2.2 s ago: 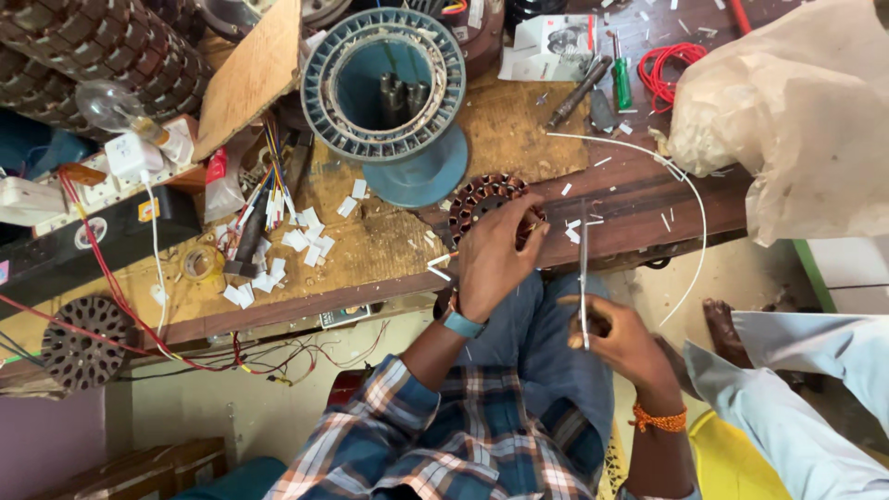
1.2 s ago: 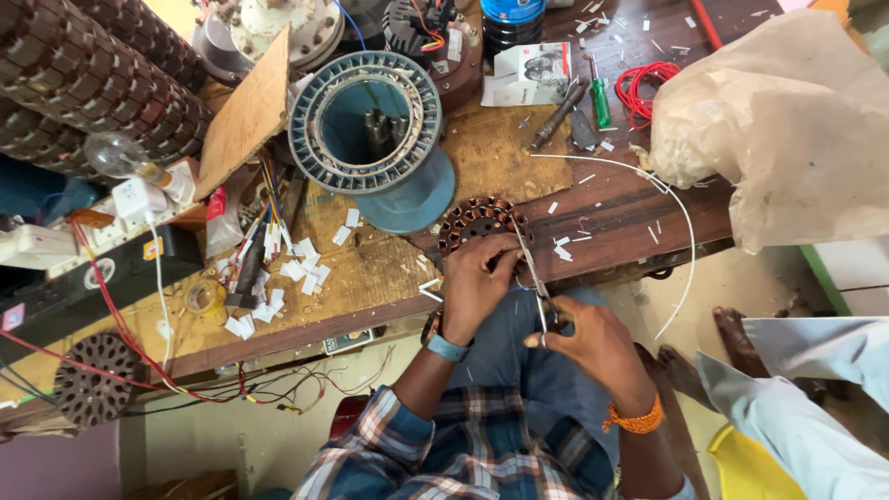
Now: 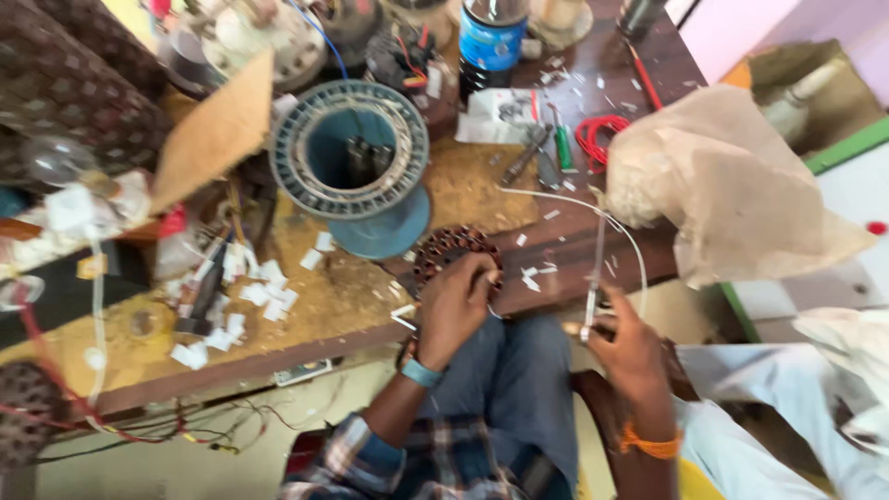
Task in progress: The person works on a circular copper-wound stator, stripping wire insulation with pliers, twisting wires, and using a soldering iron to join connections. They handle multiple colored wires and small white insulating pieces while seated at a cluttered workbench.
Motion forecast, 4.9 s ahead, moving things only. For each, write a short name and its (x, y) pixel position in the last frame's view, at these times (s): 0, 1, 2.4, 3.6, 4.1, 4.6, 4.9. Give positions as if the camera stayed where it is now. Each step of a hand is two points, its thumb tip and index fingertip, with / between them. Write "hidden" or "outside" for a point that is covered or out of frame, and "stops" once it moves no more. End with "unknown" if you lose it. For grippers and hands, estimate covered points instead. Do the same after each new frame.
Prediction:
steel scissors: (596, 271) (576, 212) stops
bundle of coloured stator lead wires: (404, 317) (435, 306) (424, 278) (414, 289) (430, 271) (433, 273) (421, 288)
left hand: (495, 273)/(492, 266) (406, 326)/(401, 315) (406, 283)/(407, 271) (406, 280)/(413, 285) (417, 281)/(412, 263) (419, 277)/(416, 272) (409, 288)/(414, 295)
right hand: (569, 329)/(601, 282) (486, 311)/(479, 279) (422, 285)/(421, 269) (425, 289)/(415, 282) (432, 270)/(431, 267) (436, 274)/(433, 273) (431, 287)/(425, 278)

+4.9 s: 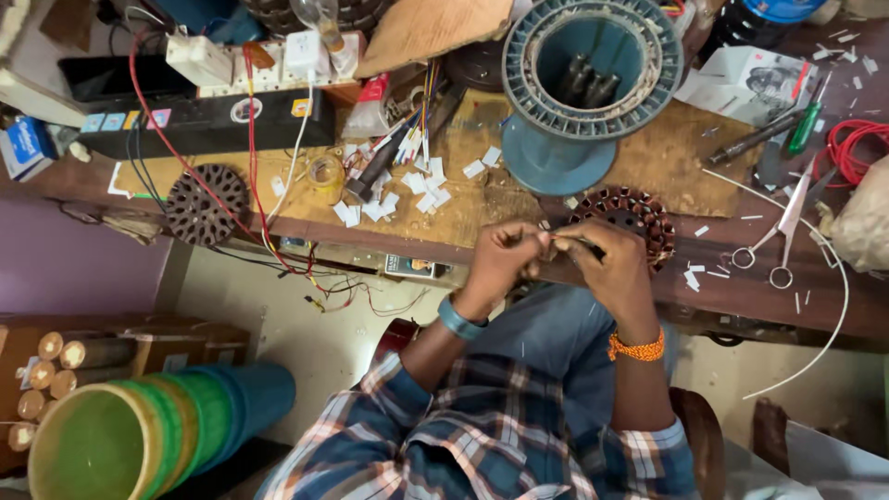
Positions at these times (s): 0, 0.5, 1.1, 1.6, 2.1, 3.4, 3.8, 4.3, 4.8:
bundle of coloured stator lead wires: (558, 239) (562, 236) (570, 239) (565, 232) (559, 233) (571, 244) (561, 241) (566, 241) (579, 239)
left hand: (544, 234)/(546, 243) (546, 246)/(557, 218) (513, 211)/(510, 214) (557, 214)/(548, 233) (554, 224)/(548, 238) (559, 233)/(554, 238) (557, 226)/(562, 233) (550, 241)/(548, 235) (567, 237)/(559, 233)

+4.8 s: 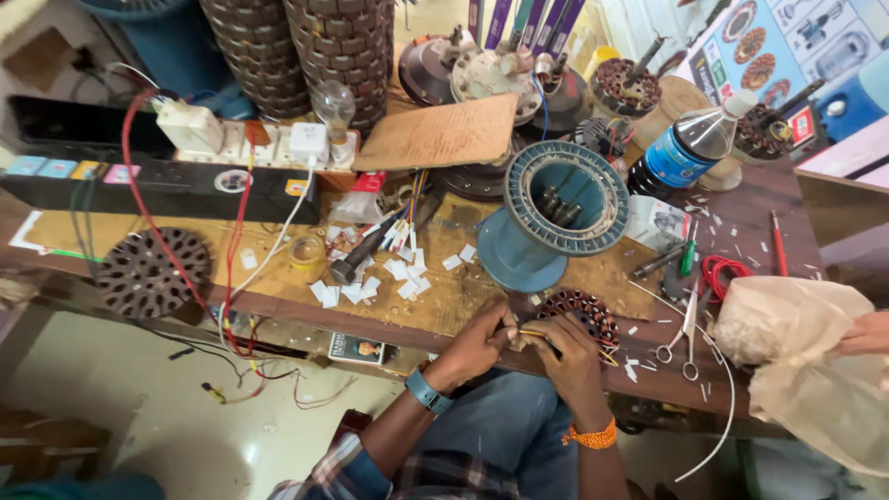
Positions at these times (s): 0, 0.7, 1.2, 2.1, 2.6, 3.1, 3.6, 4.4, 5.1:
bundle of coloured stator lead wires: (531, 332) (533, 343) (532, 343) (513, 338) (521, 335) (503, 319) (542, 335) (554, 343) (554, 343)
left hand: (520, 329)/(513, 325) (513, 332)/(522, 330) (529, 336)/(512, 345) (502, 323)/(502, 314) (510, 335)/(507, 338) (481, 318)/(483, 314) (340, 350)/(324, 329) (289, 381)/(279, 370) (316, 377)/(302, 362)
right hand: (529, 335)/(531, 326) (528, 345)/(533, 337) (530, 347)/(537, 341) (518, 345)/(517, 333) (518, 340)/(521, 328) (504, 329)/(500, 319) (549, 306)/(544, 293) (474, 363)/(471, 362) (480, 376)/(474, 385)

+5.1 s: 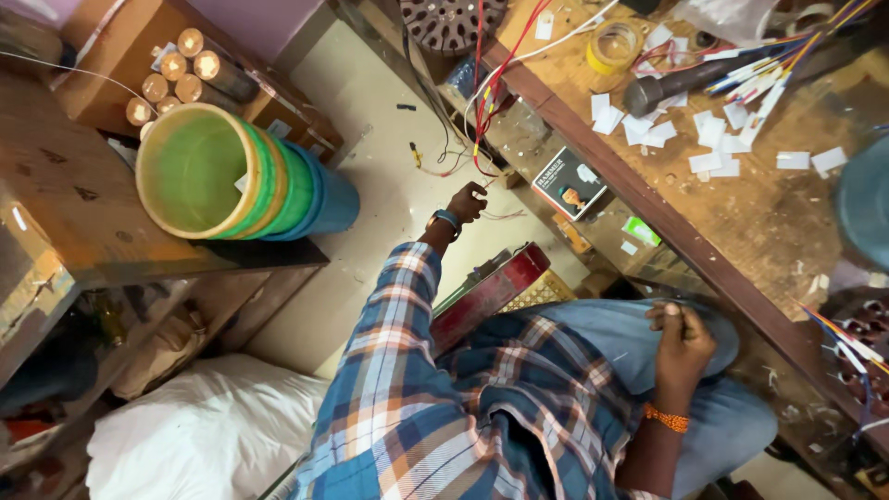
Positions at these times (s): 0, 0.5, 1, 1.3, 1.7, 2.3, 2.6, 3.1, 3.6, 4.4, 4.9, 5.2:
red and grey test lead with yellow clip: hidden hidden hidden hidden (431, 146) (479, 265) (699, 391) hidden outside outside stops
black test lead with yellow tape: (415, 153) (415, 153) (421, 131) (431, 195) (441, 250) (495, 308) (541, 348) outside outside (716, 354) (693, 355) (699, 353)
left hand: (510, 193)/(504, 172) (521, 206)/(516, 183) (456, 101)/(421, 51) (488, 190)/(494, 181) (459, 222)/(458, 231) (416, 61)/(451, 129) outside/(449, 102) (845, 119)/(831, 210) (790, 199)/(807, 239) (610, 362)/(618, 342) (645, 497)/outside (619, 427)/(638, 430)
right hand: (671, 297)/(656, 300) (659, 306)/(644, 310) (675, 325)/(660, 323) (664, 327)/(647, 329) (668, 346)/(646, 341) (470, 307)/(472, 274) (622, 391)/(636, 385) unknown

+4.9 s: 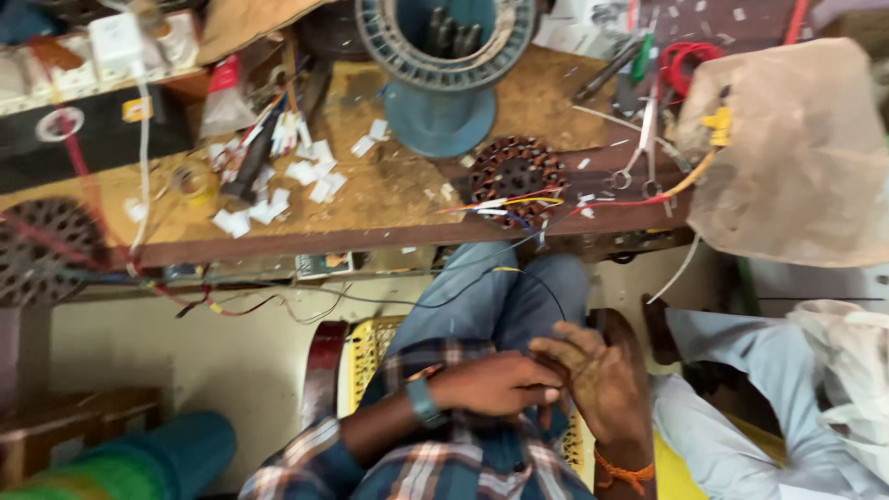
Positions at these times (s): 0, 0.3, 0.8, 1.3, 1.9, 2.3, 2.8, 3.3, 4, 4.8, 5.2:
bundle of coloured stator lead wires: (503, 204) (503, 204) (503, 204) (503, 204) (503, 204) (503, 204) (503, 204) (468, 216) (467, 223) (456, 227) (450, 230)
black test lead with yellow tape: (506, 269) (501, 267) (497, 269) (501, 268) (502, 262) (507, 262) (492, 261) (469, 272) (474, 261) (457, 284) (428, 296)
left hand: (550, 393)/(556, 404) (513, 363)/(526, 350) (532, 333)/(539, 300) (482, 302)/(486, 301) (476, 320)/(480, 298) (472, 305)/(486, 306) (445, 242)/(434, 212) (458, 237)/(453, 227) (448, 238)/(457, 228) (437, 227)/(447, 212) (423, 249)/(441, 227)
right hand: (621, 354)/(570, 334) (754, 320)/(726, 298) (564, 284)/(568, 285) (496, 318)/(504, 318) (493, 321)/(498, 323) (489, 316)/(488, 308) (510, 255)/(502, 235) (469, 218)/(471, 204) (474, 226)/(472, 215) (465, 230)/(462, 222) (455, 235)/(453, 223)

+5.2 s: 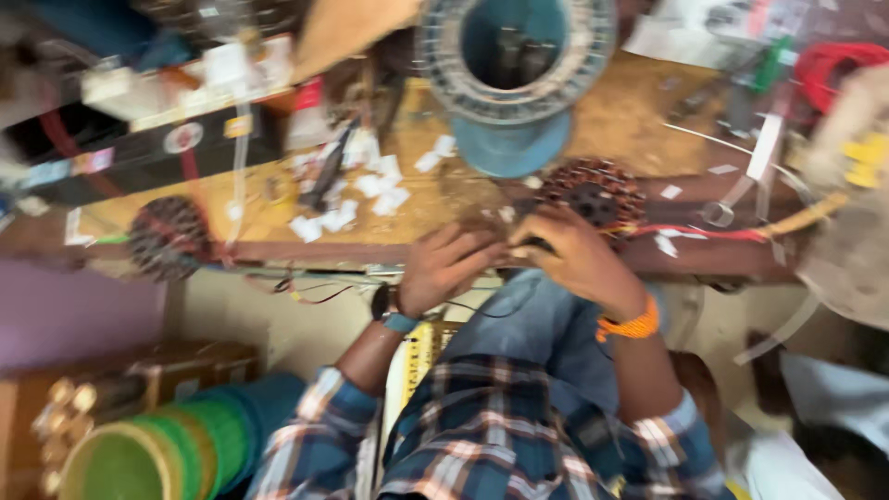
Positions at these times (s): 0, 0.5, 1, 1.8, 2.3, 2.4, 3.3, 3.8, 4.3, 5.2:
bundle of coloured stator lead wires: (514, 247) (569, 230) (571, 225) (494, 245) (520, 246) (524, 247) (571, 249) (571, 249) (571, 249) (574, 268)
red and grey test lead with yellow clip: (750, 233) (750, 233) (750, 233) (750, 233) (750, 233) (750, 233) (763, 180) (642, 309) (659, 350) (612, 371)
black test lead with yellow tape: (486, 311) (478, 312) (484, 307) (492, 304) (477, 304) (475, 305) (456, 292) (456, 292) (456, 292) hidden
left hand: (483, 265)/(502, 246) (456, 241)/(461, 249) (456, 258)/(470, 246) (483, 255)/(488, 236) (477, 247)/(483, 236) (477, 241)/(479, 236) (507, 263)/(517, 253) (547, 307)/(566, 246) (668, 368)/(665, 312) (563, 278)/(564, 263)
right hand: (518, 255)/(516, 242) (479, 254)/(478, 243) (481, 260)/(477, 249) (504, 251)/(505, 240) (506, 245)/(502, 237) (510, 250)/(513, 233) (825, 170)/(825, 154) (658, 324)/(652, 300) (659, 365)/(647, 350) (730, 391)/(708, 376)

